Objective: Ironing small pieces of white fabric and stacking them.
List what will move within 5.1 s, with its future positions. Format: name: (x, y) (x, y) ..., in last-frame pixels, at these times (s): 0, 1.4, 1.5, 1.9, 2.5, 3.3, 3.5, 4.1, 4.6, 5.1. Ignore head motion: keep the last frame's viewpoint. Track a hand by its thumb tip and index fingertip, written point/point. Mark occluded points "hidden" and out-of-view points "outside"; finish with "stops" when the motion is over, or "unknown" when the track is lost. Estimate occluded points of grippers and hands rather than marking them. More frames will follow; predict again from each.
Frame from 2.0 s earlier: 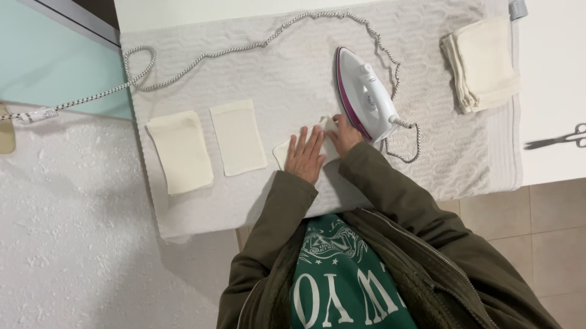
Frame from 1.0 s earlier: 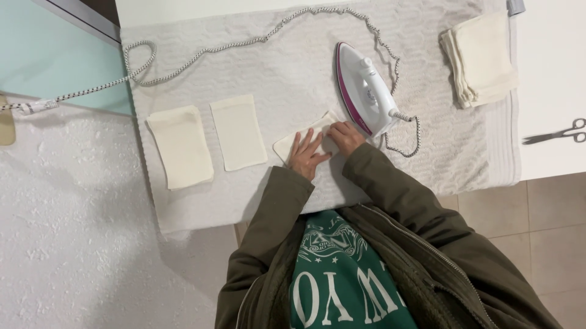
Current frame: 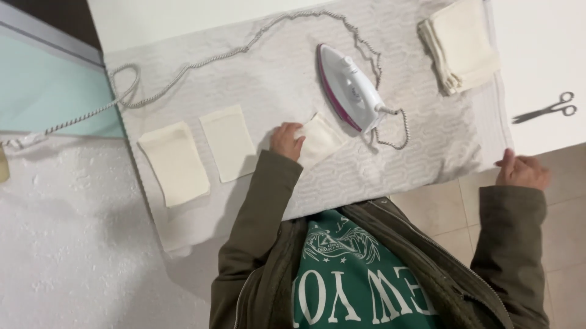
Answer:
white and magenta iron: (350, 90) (350, 90) (350, 90) (350, 90) (348, 90) (321, 125) (326, 131) (322, 128) (330, 126) (338, 128)
small white fabric piece: (313, 143) (306, 163) (302, 151) (296, 143) stops
left hand: (305, 140)/(305, 131) (290, 152)/(288, 152) (282, 143)/(280, 142) (312, 149)/(313, 132) (319, 149)/(316, 126) (303, 150)/(290, 128) (304, 151)/(290, 129) stops
right hand: (505, 158)/(501, 163) (321, 131)/(324, 132) (316, 120)/(320, 119) (312, 123)/(320, 112) (347, 80)/(359, 74) (314, 122)/(333, 118) (320, 130)/(337, 121) (317, 124)/(334, 119) (326, 122)/(343, 119) (333, 125)/(352, 120)

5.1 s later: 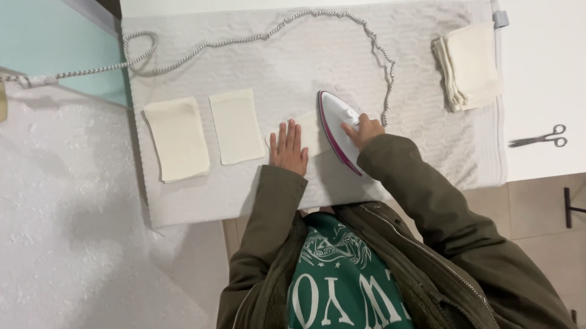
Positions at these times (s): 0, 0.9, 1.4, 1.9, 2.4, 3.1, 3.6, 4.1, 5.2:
white and magenta iron: (347, 130) (328, 138) (327, 135) (332, 131) (337, 128) (344, 124) (362, 122) (313, 140) (310, 144)
left hand: (306, 149)/(296, 125) (302, 159)/(292, 135) (300, 156)/(290, 132) (298, 155)/(288, 131) (296, 153)/(287, 130) (295, 154)/(286, 131) (294, 155)/(286, 133) (286, 157)/(281, 136) (281, 153)/(274, 134)
right hand: (342, 126)/(360, 124) (321, 127)/(340, 125) (324, 128)/(342, 124) (326, 127)/(345, 124) (332, 125)/(351, 124) (342, 122)/(361, 121) (358, 114)/(378, 115) (309, 136)/(327, 132) (307, 144)/(324, 141)

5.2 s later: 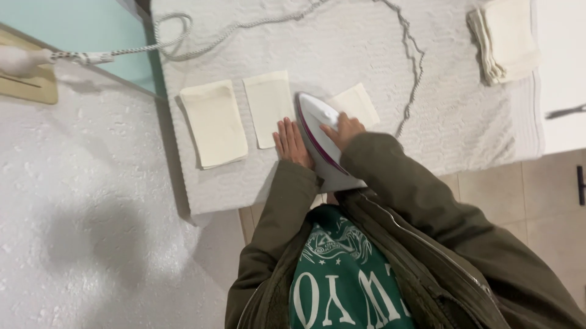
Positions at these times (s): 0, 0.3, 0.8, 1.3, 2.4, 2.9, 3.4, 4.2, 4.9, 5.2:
white and magenta iron: (327, 131) (324, 127) (327, 131) (330, 133) (338, 124) (341, 119) (344, 118) (350, 115) (353, 104) (357, 102)
left hand: (299, 140)/(292, 120) (302, 140)/(291, 119) (303, 141)/(292, 119) (301, 142)/(292, 122) (320, 146)/(308, 121) (318, 146)/(306, 121) (317, 141)/(306, 119) (322, 133)/(316, 110) stops
right hand: (324, 131)/(341, 128) (322, 129)/(341, 126) (325, 129)/(341, 125) (326, 126)/(343, 122) (331, 116)/(349, 114) (334, 112)/(354, 111) (338, 107)/(357, 107) (345, 105)/(363, 106) (350, 100)/(369, 103) (354, 95)/(372, 99)

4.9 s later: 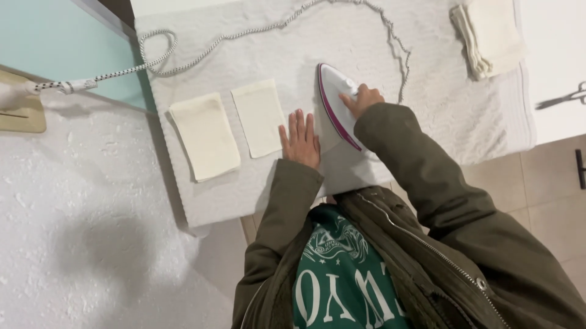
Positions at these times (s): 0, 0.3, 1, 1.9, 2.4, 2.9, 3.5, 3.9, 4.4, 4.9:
white and magenta iron: (344, 105) (348, 103) (358, 103) (362, 96) (389, 82) (402, 71) (402, 71) (402, 71) (390, 77) (326, 121)
small white fabric piece: (322, 126) (322, 126) (322, 126) (322, 126) (322, 126) (335, 123) (327, 109) (345, 108) (344, 114) (344, 114)
left hand: (316, 137)/(308, 114) (315, 136)/(308, 113) (316, 136)/(308, 113) (314, 136)/(306, 113) (307, 136)/(296, 115) (300, 128)/(289, 118) (295, 116)/(291, 110) (319, 151)/(322, 143) (315, 145)/(308, 126) (300, 141)/(294, 129)
right hand: (342, 101)/(361, 102) (345, 96)/(364, 98) (353, 94)/(373, 93) (361, 90)/(380, 92) (385, 71)/(406, 70) (318, 116)/(306, 107) (341, 106)/(337, 98) (378, 112)/(369, 114) (395, 75)/(401, 82) (326, 127)/(342, 123)

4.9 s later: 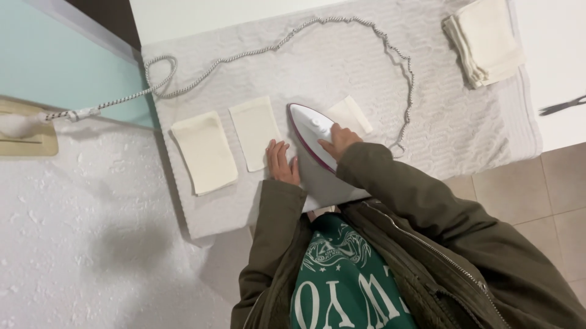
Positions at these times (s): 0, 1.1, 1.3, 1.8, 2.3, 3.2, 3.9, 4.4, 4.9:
white and magenta iron: (320, 137) (316, 135) (323, 138) (334, 132) (338, 128) (336, 123) (346, 128) (351, 123) (351, 115)
left hand: (295, 157)/(287, 145) (292, 156)/(289, 147) (292, 160)/(288, 144) (292, 163)/(296, 140) (306, 146)/(305, 143) (315, 150)/(310, 131) (321, 150)/(308, 128) stops
right hand: (320, 142)/(337, 137) (320, 140)/(338, 137) (324, 139)/(342, 134) (335, 132)/(351, 131) (339, 129)/(359, 126) (337, 127)/(355, 125) (344, 129)/(362, 127) (349, 124)/(366, 126) (352, 120)/(369, 122)

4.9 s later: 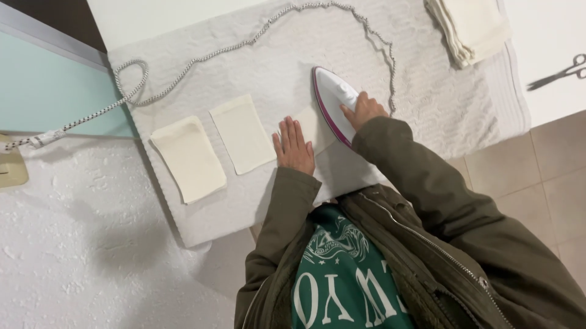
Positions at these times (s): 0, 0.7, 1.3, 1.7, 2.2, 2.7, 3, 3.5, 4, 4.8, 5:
white and magenta iron: (341, 106) (350, 104) (380, 85) stops
small white fabric piece: (317, 130) (317, 130) (317, 130) (317, 130) (342, 137) (338, 147) (272, 136) (246, 140) (242, 141) (235, 141) (235, 141)
left hand: (310, 144)/(294, 122) (309, 144)/(294, 123) (308, 144)/(292, 123) (308, 145)/(291, 123) (315, 140)/(303, 124) (320, 147)/(316, 143) (260, 162)/(263, 151) (244, 163)/(245, 155) (242, 165)/(232, 157) (276, 162)/(256, 144) (272, 156)/(248, 140)
right hand: (343, 110)/(361, 110) (352, 104)/(372, 102) (343, 123)/(343, 121) (337, 133)/(337, 127) (372, 161)/(373, 157) (359, 142)/(332, 149) (282, 118)/(276, 108) (250, 116)/(244, 104) (250, 121)/(251, 102) (482, 66)/(488, 56) (465, 72)/(475, 59)

